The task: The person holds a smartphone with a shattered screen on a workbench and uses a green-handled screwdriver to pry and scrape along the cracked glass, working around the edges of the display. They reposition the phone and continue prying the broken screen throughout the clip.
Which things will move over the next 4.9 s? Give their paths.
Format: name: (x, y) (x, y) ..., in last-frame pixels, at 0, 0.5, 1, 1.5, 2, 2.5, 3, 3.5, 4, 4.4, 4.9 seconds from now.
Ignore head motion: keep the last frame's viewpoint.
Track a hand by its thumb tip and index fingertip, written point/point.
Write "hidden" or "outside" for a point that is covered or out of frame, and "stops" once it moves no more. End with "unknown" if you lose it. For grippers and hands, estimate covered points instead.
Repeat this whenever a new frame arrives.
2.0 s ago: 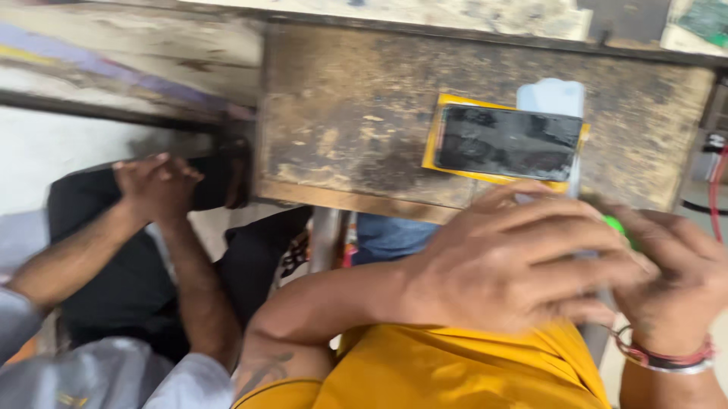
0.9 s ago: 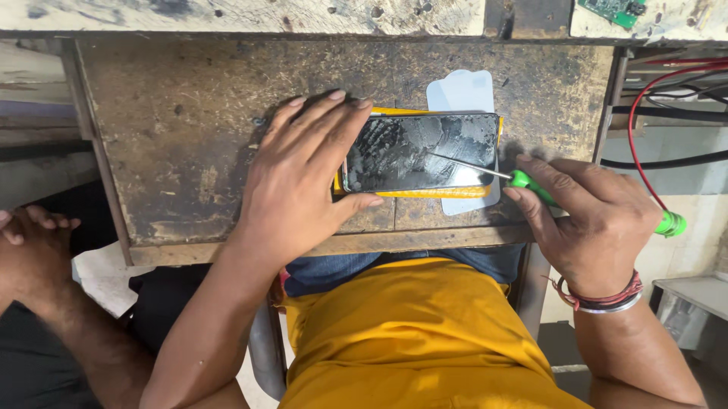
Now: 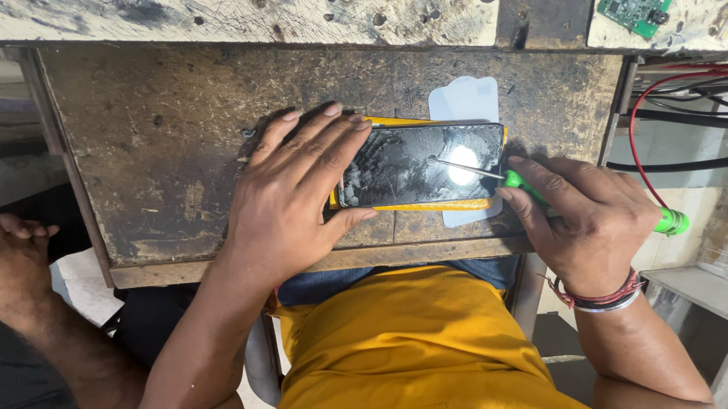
green-handled screwdriver tool: (537, 187) (538, 185) (538, 183) (537, 180) (536, 178) (537, 176) (538, 173) (538, 170) stops
right hand: (503, 188)/(522, 160) (500, 189)/(521, 156) (503, 184)/(522, 153) (503, 183)/(523, 153) (503, 181)/(523, 155) (503, 176)/(524, 152) (505, 173)/(525, 149) (503, 171)/(525, 148) (503, 169)/(526, 144) (504, 167)/(526, 142) (504, 163)/(528, 140)

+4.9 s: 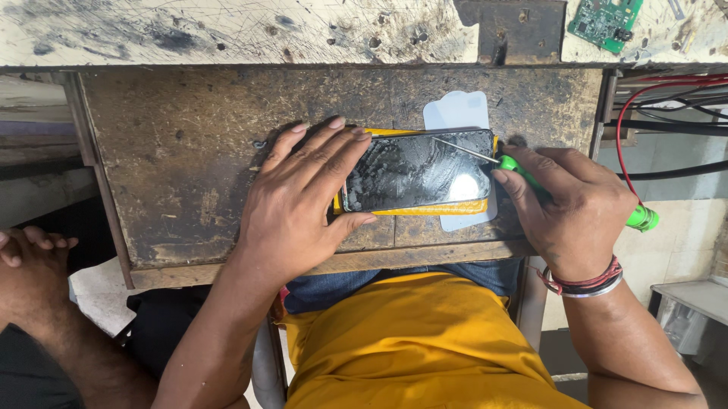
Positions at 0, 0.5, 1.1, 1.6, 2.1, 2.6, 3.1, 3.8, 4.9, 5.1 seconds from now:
green-handled screwdriver tool: (528, 175) (528, 172) (490, 260) (514, 246) (534, 200) (528, 195) (528, 191) (526, 185) stops
left hand: (374, 224)/(363, 138) (375, 224)/(362, 135) (415, 278)/(415, 240) (344, 252)/(349, 233) (365, 212)/(335, 131) (374, 220)/(344, 132) stops
right hand: (496, 174)/(517, 152) (498, 171)/(519, 150) (458, 273)/(461, 241) (483, 256)/(491, 228) (500, 202)/(517, 172) (495, 197)/(512, 167) (496, 192)/(514, 165) (497, 185)/(514, 160) stops

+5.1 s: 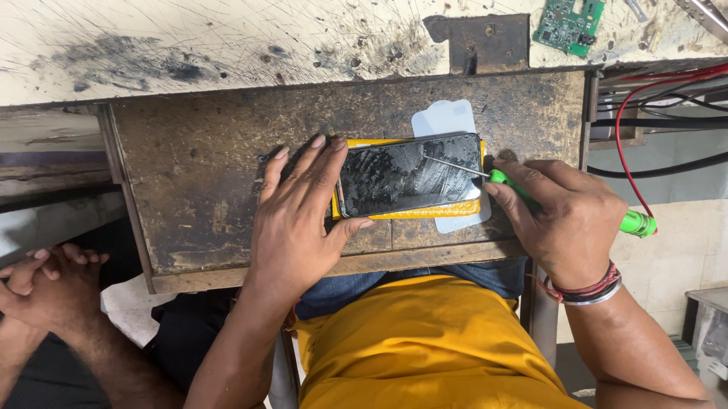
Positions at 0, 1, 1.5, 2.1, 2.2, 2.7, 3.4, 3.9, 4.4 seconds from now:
green-handled screwdriver tool: (518, 186) (492, 224) (489, 195) (536, 196) (536, 195) (517, 192) stops
left hand: (373, 225)/(341, 145) (394, 245)/(393, 216) (324, 224)/(342, 208) (378, 216)/(342, 125) (377, 219)/(345, 127) (370, 223)/(347, 138) stops
right hand: (488, 187)/(504, 162) (459, 235)/(468, 206) (470, 206)/(471, 178) (508, 198)/(518, 175) (506, 196)/(518, 171) (487, 197)/(499, 171) stops

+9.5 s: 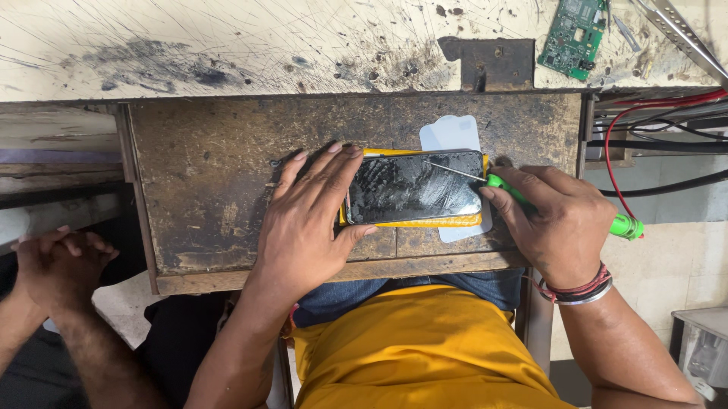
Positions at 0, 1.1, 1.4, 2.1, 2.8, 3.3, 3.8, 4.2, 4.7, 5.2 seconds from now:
green-handled screwdriver tool: (513, 192) (514, 189) (514, 186) (512, 186) (514, 190) (514, 187) (515, 187) (510, 205) (470, 278) (528, 246)
left hand: (374, 232)/(356, 150) (374, 232)/(355, 149) (373, 232)/(355, 149) (373, 232)/(355, 151) (375, 233)/(356, 150) (374, 232)/(355, 150) (376, 236)/(359, 154) (382, 238)/(366, 174) (392, 291)/(378, 278) (289, 215)/(309, 190)
right hand: (484, 191)/(501, 168) (486, 189)/(502, 167) (485, 185)/(502, 163) (485, 185)/(500, 164) (486, 189)/(502, 168) (485, 187)/(503, 164) (486, 185)/(502, 164) (477, 207)/(494, 184) (441, 292)/(445, 263) (499, 249)/(505, 222)

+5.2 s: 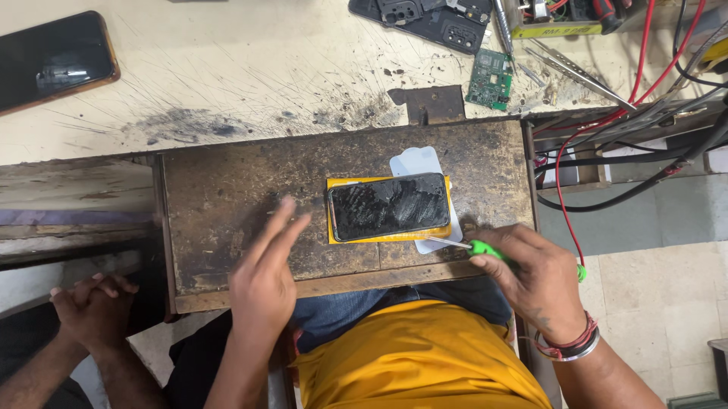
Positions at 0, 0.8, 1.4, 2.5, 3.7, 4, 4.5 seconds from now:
green-handled screwdriver tool: (496, 252) (480, 207) (476, 220) (468, 223) stops
left hand: (289, 243)/(305, 219) (349, 246)/(358, 179) (352, 250)/(357, 189) (350, 253)/(355, 191) stops
right hand: (472, 257)/(474, 233) (466, 215)/(460, 183) (445, 224)/(456, 201) (444, 227)/(450, 207) stops

